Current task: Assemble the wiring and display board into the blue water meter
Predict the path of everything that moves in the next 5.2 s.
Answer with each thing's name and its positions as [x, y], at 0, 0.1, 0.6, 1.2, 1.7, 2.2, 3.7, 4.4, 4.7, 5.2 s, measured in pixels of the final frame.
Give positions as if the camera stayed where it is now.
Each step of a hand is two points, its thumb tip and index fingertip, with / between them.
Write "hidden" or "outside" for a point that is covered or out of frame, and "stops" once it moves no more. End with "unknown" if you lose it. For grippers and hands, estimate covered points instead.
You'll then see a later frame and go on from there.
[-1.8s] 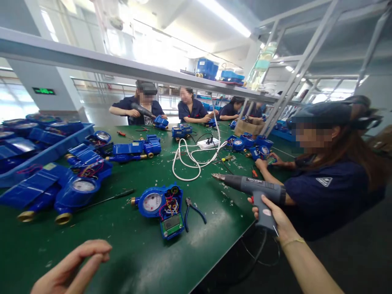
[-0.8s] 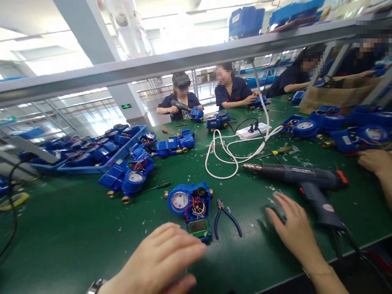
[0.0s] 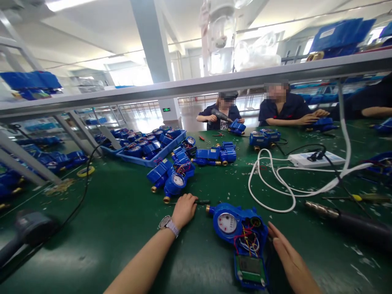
blue water meter with wired display board: [240, 234] [240, 234] [240, 234] [240, 234] [240, 234] [240, 234] [193, 254] [185, 268] [171, 274] [184, 254]
green-handled screwdriver: [197, 203] [196, 208] [201, 266] outside outside outside [256, 228] [235, 210] stops
green-handled screwdriver: hidden hidden hidden hidden hidden hidden hidden [198, 224] [203, 226] [267, 259]
left hand: [195, 204]/[198, 199] [195, 211]/[196, 208] [198, 270]/[202, 258] [175, 257]/[180, 256] [180, 248]/[183, 251] [189, 246]/[187, 254] [170, 252]/[170, 230] [158, 286]/[158, 250] [139, 286]/[141, 256] [159, 255]/[160, 236]
right hand: [273, 234]/[267, 222] [277, 235]/[272, 223] outside/[225, 274] outside outside outside [262, 240]/[254, 224] [203, 205]/[190, 208] [202, 220]/[191, 220] [276, 274]/[272, 267]

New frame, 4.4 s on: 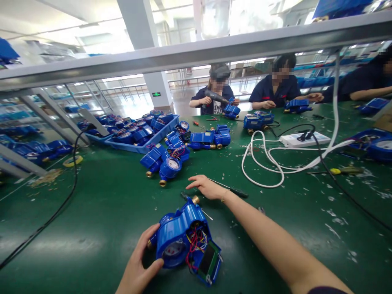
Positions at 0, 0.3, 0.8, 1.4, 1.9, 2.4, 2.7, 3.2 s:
blue water meter with wired display board: [183, 240] [170, 246] [182, 229] [193, 220] [192, 223] [191, 239] [193, 243] [195, 241]
green-handled screwdriver: [195, 203] [199, 205] [258, 226] [240, 247] [232, 245] [234, 266] [239, 273] outside
left hand: [159, 256]/[157, 228] [141, 258]/[141, 234] [158, 232]/[158, 216] [178, 269]/[186, 267] [192, 234]/[209, 234] outside/[221, 246] outside/[226, 267] outside/[222, 261]
right hand: [199, 186]/[186, 189] [198, 199]/[188, 200] [264, 237]/[261, 232] [230, 250]/[232, 249] [218, 248]/[227, 254] [218, 280]/[231, 283] [231, 284]/[229, 277] outside

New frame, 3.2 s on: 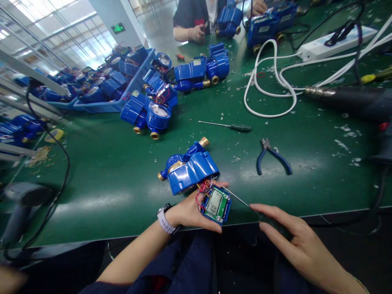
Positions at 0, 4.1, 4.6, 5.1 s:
green-handled screwdriver: [251, 208] [239, 240] [235, 234] [236, 237]
left hand: [222, 234]/[226, 187] [217, 247]/[226, 205] [221, 246]/[224, 211] [220, 245]/[223, 210]
right hand: [262, 224]/[250, 209] [259, 255]/[242, 238] [263, 243]/[236, 233] [272, 249]/[235, 237]

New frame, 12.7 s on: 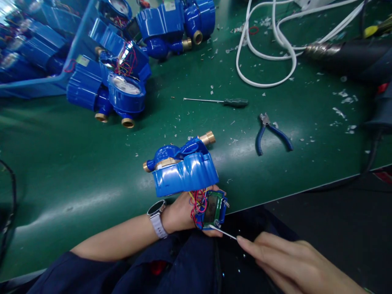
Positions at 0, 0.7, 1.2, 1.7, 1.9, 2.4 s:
green-handled screwdriver: [242, 241] [237, 236] [231, 233] hidden hidden hidden
left hand: [224, 242]/[225, 203] [220, 242]/[223, 198] [221, 239]/[224, 200] [220, 229]/[225, 202] [221, 231]/[225, 202] [221, 242]/[223, 199]
right hand: [283, 255]/[242, 248] [261, 253]/[231, 235] [262, 246]/[223, 228] [236, 246]/[206, 226] [230, 248]/[205, 225] [225, 246]/[204, 222]

